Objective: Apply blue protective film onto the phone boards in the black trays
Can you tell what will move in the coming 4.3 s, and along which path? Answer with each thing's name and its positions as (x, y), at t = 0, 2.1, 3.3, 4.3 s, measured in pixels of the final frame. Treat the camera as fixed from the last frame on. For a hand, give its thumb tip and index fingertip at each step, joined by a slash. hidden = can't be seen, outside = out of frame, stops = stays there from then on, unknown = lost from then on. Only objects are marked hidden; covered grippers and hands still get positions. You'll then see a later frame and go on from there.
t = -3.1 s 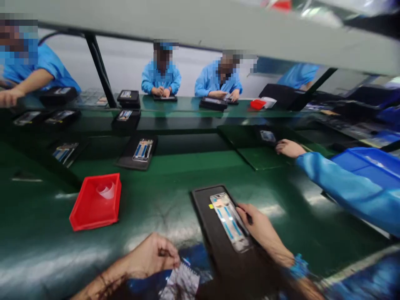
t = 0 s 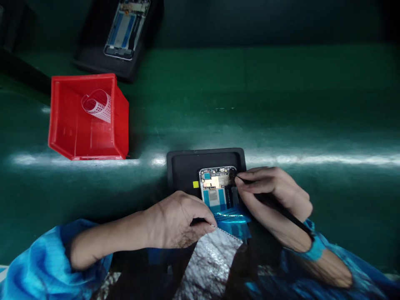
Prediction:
white sticker sheet: (209, 262) (195, 257) stops
blue protective film strip: (228, 223) (222, 231) (227, 231) (228, 226)
black tweezers: (278, 208) hidden hidden (304, 205)
left hand: (214, 227)/(214, 235) (204, 232)/(211, 235) (206, 233)/(212, 234) (212, 227)/(209, 235)
right hand: (238, 186)/(244, 194) (247, 238)/(246, 250) unknown

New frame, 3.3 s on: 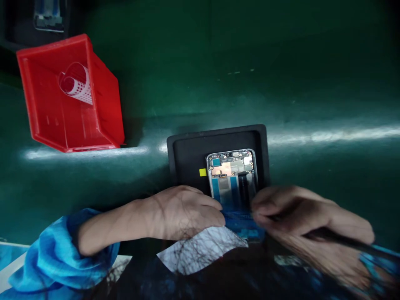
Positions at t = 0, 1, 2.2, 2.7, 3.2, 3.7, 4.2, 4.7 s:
white sticker sheet: (201, 249) (200, 251) (196, 277) (196, 254) (191, 230) (209, 275) (247, 249) (241, 233)
blue protective film strip: (238, 223) (240, 220) (234, 234) (222, 224) (213, 200) (230, 213) (250, 189) (259, 188)
black tweezers: hidden (352, 197) hidden (289, 155) (290, 38) (353, 209) (352, 264) (360, 263)
left hand: (213, 225)/(220, 225) (220, 220)/(216, 227) (217, 233)/(222, 239) (209, 230)/(207, 226) (205, 212)/(199, 204) (221, 223)/(215, 215) (232, 202)/(229, 196) (257, 208)/(243, 196)

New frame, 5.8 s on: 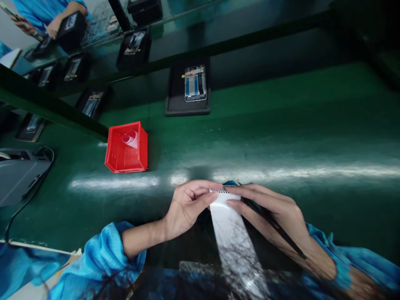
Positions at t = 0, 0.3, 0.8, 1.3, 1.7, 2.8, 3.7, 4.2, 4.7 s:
black tray with phone board: hidden hidden hidden (358, 182) (358, 182) (358, 182) (358, 182) (349, 191) (212, 201)
white sticker sheet: (234, 238) (221, 217) (222, 218) (221, 223) (222, 223) (225, 236) (196, 239) (194, 238) (191, 247)
blue protective film strip: (230, 184) (229, 184) (225, 187) (224, 189) (223, 191) (222, 192) (216, 198) (231, 206) (236, 219)
black tweezers: (275, 225) (275, 227) (281, 229) (280, 232) (281, 234) (286, 237) (385, 205) outside (373, 197)
left hand: (220, 195)/(221, 189) (224, 202)/(224, 191) (224, 205)/(227, 195) (215, 215)/(227, 202) (218, 216)/(228, 208) (220, 207)/(221, 209) (199, 211)/(200, 216) (206, 207)/(207, 215) (212, 211)/(211, 217)
right hand: (232, 205)/(224, 192) (234, 205)/(226, 195) (235, 205)/(230, 199) (236, 209)/(231, 203) (237, 211)/(232, 208) (236, 210)/(232, 212) unknown

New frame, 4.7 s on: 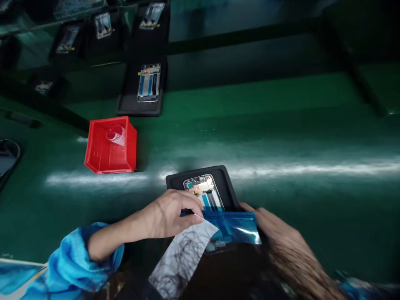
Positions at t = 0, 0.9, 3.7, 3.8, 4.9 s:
white sticker sheet: (181, 257) (187, 237) (187, 237) (188, 238) (186, 241)
blue protective film strip: (228, 227) (218, 213) (218, 209) (218, 210) (222, 213)
black tweezers: (347, 202) (265, 215) (264, 225) (264, 227) (257, 174)
left hand: (204, 218)/(203, 224) (203, 208)/(204, 216) (202, 207)/(204, 215) (203, 207)/(204, 215) (202, 209)/(202, 218)
right hand: (251, 227)/(239, 201) (236, 214)/(241, 217) (236, 216)/(251, 226) (235, 222)/(246, 232) (223, 180)/(237, 184)

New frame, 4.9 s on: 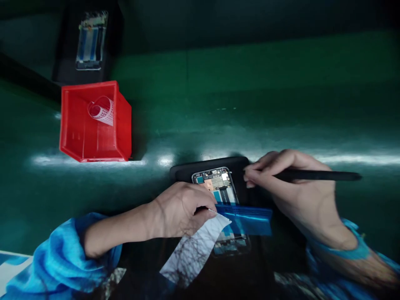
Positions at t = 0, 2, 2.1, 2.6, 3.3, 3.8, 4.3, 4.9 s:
black tray with phone board: (214, 208) (221, 154) (219, 135) (203, 43) (210, 98) stops
white sticker sheet: (193, 251) (200, 250) (198, 251) (199, 226) (202, 224) stops
blue protective film strip: (241, 219) (257, 211) (251, 213) (231, 186) (235, 186) stops
black tweezers: (306, 175) hidden hidden (251, 91) (245, 278) (242, 273) (239, 271) (241, 278)
left hand: (214, 211)/(212, 221) (213, 207)/(211, 208) (211, 210)/(210, 209) (206, 189)/(207, 193) (208, 192)/(213, 197) (207, 194)/(215, 201) (207, 194)/(213, 198) (207, 194)/(212, 197)
right hand: (247, 178)/(268, 186) (234, 200)/(229, 190) (231, 185)/(228, 176) (233, 88)/(230, 76) (218, 266)/(219, 278) (216, 258)/(218, 269) (216, 259)/(217, 269) (214, 259)/(216, 273)

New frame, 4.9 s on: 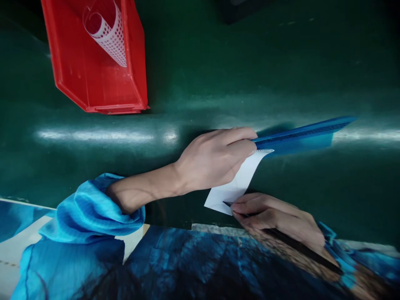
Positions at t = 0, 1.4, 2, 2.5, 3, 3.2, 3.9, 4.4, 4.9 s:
black tweezers: (284, 238) (283, 240) (286, 240) (283, 236) (282, 233) (282, 230) (284, 235) (282, 234) (281, 231)
right hand: (246, 219)/(249, 232) (246, 217)/(253, 237) (244, 220)/(253, 234) (245, 217)/(248, 231) (240, 217)/(250, 233) (239, 215)/(248, 231) (247, 218)/(251, 233) (243, 216)/(250, 231) (242, 216)/(248, 230)

